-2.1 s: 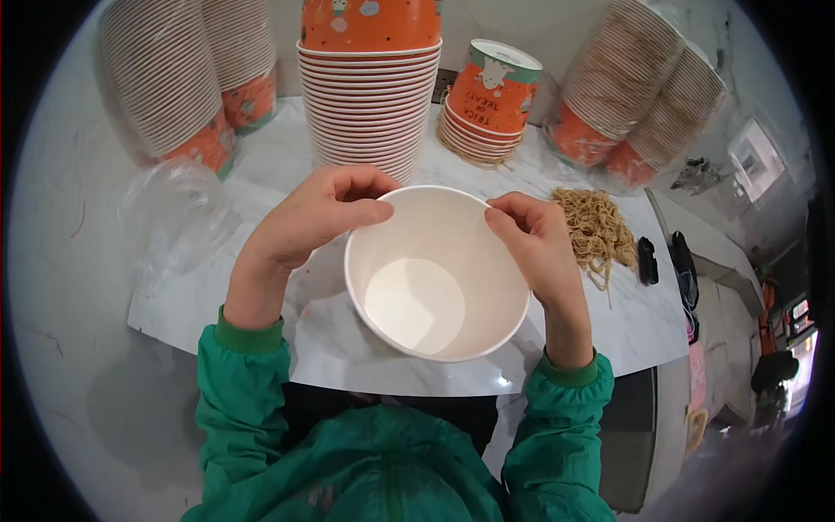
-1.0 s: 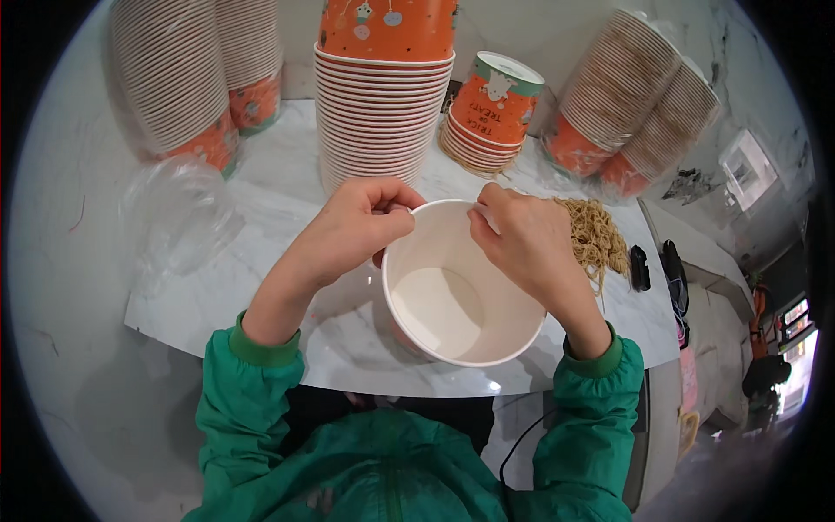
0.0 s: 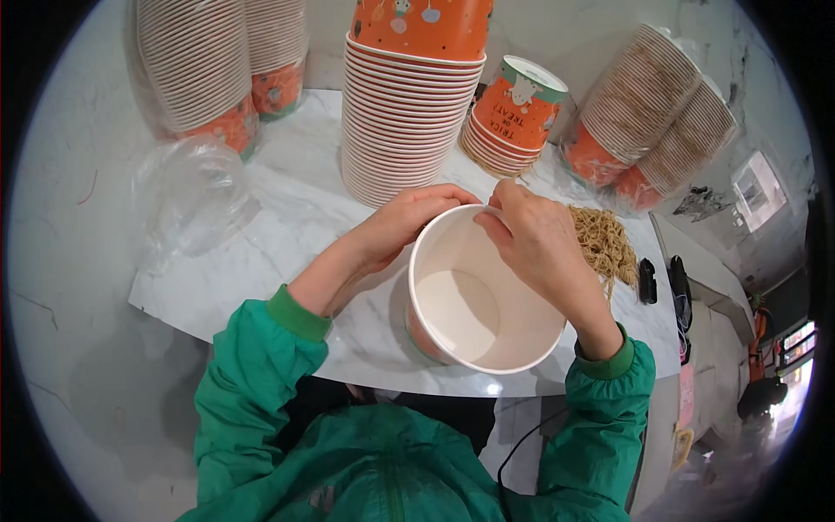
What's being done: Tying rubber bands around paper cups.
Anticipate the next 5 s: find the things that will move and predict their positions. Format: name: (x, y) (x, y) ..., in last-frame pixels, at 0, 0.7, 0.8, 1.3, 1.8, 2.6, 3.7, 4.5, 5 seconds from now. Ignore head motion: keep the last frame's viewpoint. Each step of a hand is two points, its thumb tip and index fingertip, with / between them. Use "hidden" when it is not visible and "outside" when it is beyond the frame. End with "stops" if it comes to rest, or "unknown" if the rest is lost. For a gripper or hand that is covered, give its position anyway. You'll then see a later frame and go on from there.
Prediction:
orange paper cup with white interior: (484, 291) (487, 291) (487, 291) (442, 234) (437, 219) (437, 219) (437, 219) (437, 219) (448, 219)
tan twine strand: hidden hidden hidden hidden (560, 279) (518, 354) (509, 345) (538, 334) (535, 331)
left hand: (461, 204)/(481, 208) (408, 180)/(409, 180) (432, 279)/(440, 265) (422, 305)/(450, 291) (449, 350)/(482, 326) (462, 367)/(474, 361) (428, 345)/(437, 339) (402, 288)/(419, 276) (430, 247)/(441, 237)
right hand: (486, 219)/(506, 213) (619, 222)/(620, 226) (616, 250)/(617, 253) (586, 258)/(586, 252) (530, 306)/(533, 295) (556, 355)/(555, 338) (451, 352)/(448, 339) (465, 313)/(472, 310) (460, 292)/(469, 298)

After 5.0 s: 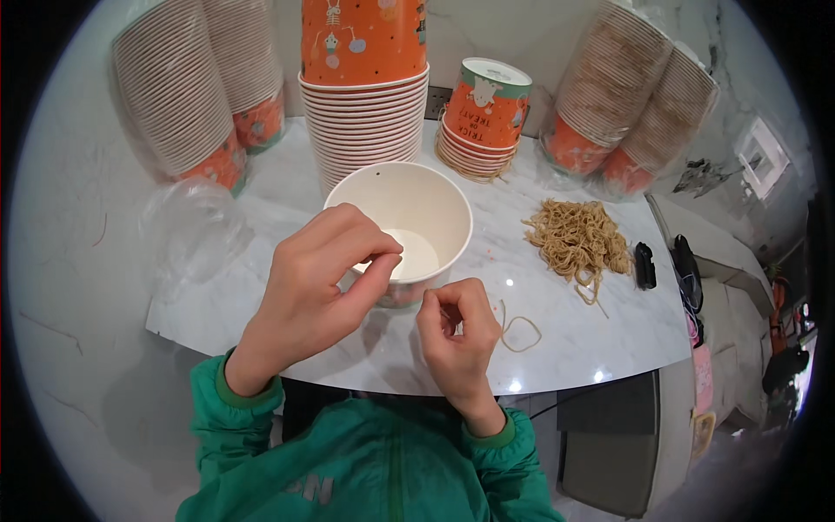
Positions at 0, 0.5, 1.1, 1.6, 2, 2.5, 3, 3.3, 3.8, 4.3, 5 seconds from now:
tan twine strand: (505, 329) (502, 330) (499, 328) (417, 317) (421, 316) (419, 309) (420, 298) (415, 304) (406, 309) (405, 306) (393, 290)
left hand: (378, 259)/(385, 249) (403, 251)/(416, 244) (411, 269)/(408, 271) (360, 299)/(360, 291) (389, 356)/(404, 342) outside (414, 315)/(410, 305) (408, 319)/(404, 312) (398, 316)/(394, 318) (399, 323)/(397, 320) (369, 314)/(368, 304)
right hand: (427, 297)/(435, 302) (418, 288)/(428, 295) (423, 284)/(431, 286) (398, 330)/(387, 314) (413, 321)/(406, 316) (415, 326)/(409, 324) (411, 336)/(412, 325) (416, 335)/(419, 327) (436, 340)/(442, 325) (406, 326)/(408, 312) (391, 308)/(388, 300)

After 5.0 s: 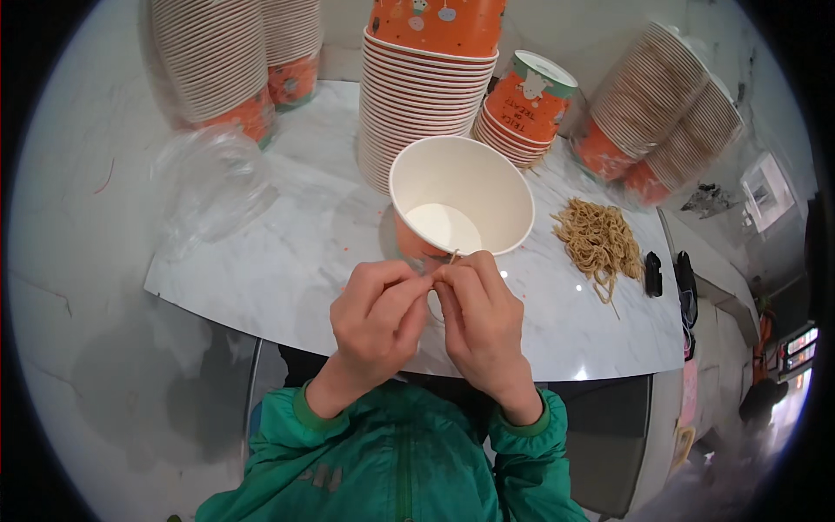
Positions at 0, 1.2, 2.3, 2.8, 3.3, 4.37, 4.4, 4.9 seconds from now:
tan twine strand: (446, 266) (447, 292) (460, 303) (470, 294) (458, 295) stops
left hand: (415, 289)/(421, 278) (425, 298)/(428, 289) (448, 320)/(453, 314) (464, 291)/(462, 283) (452, 286)/(450, 287) (458, 294)/(456, 291) (459, 293)/(457, 290) (451, 284)/(449, 283)
right hand: (440, 284)/(441, 276) (456, 296)/(456, 287) (465, 320)/(465, 310) (467, 310)/(464, 305) (462, 313)/(461, 306) (469, 321)/(474, 312) (468, 322)/(474, 313) (460, 323)/(468, 317)

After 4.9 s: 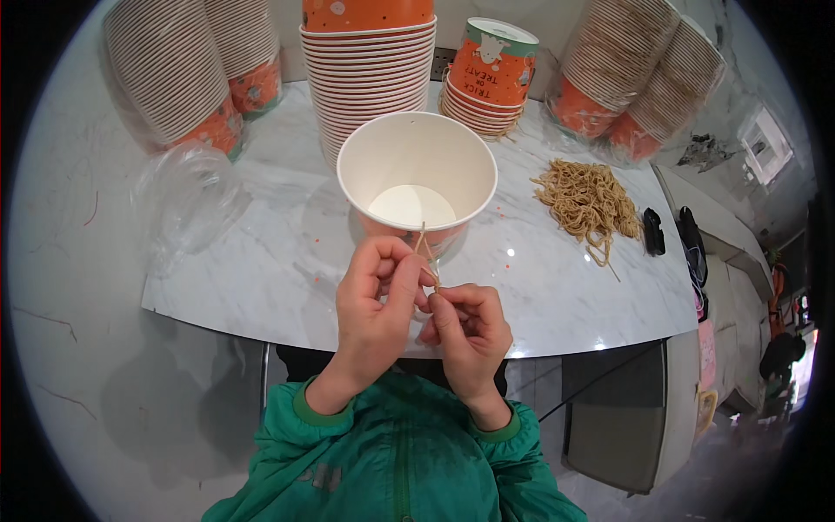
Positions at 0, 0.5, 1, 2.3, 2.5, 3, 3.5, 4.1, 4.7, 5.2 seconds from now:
orange paper cup with white interior: (416, 183) (416, 183) (416, 183) (429, 219) (390, 258) (426, 209) (413, 184) stops
tan twine strand: (432, 275) (423, 278) (428, 270) (458, 223) (473, 216) (503, 228) (476, 227) (512, 214) (481, 211) (512, 197)
left hand: (414, 260)/(413, 259) (399, 251)/(401, 255) (380, 260)/(384, 248) (380, 234)/(370, 181) (348, 201)/(365, 166) (391, 109)/(394, 89) (392, 253)/(419, 232) (414, 333)/(419, 324) (455, 322)/(459, 285) (363, 299)/(376, 286)
right hand: (437, 301)/(445, 294) (429, 302)/(437, 296) (429, 324)/(430, 312) (526, 244)/(523, 237) (511, 236)/(507, 234) (486, 269)/(481, 271) (493, 260)/(471, 267) (533, 244)/(514, 246) (527, 230)/(512, 229) (525, 238)/(506, 232)

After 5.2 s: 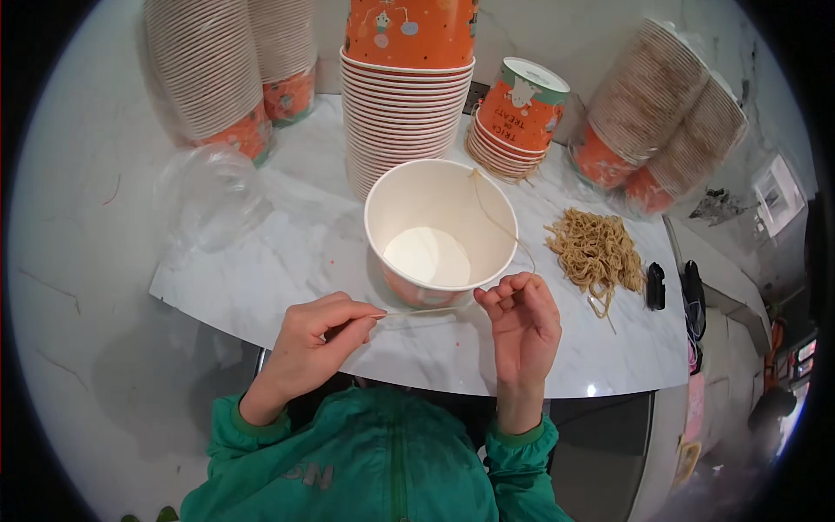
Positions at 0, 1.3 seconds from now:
orange paper cup with white interior: (440, 232) (415, 237)
tan twine strand: (522, 248) (476, 271)
left hand: (368, 326)/(382, 316) (410, 301)/(435, 285)
right hand: (528, 286)/(512, 279) (449, 321)/(455, 318)

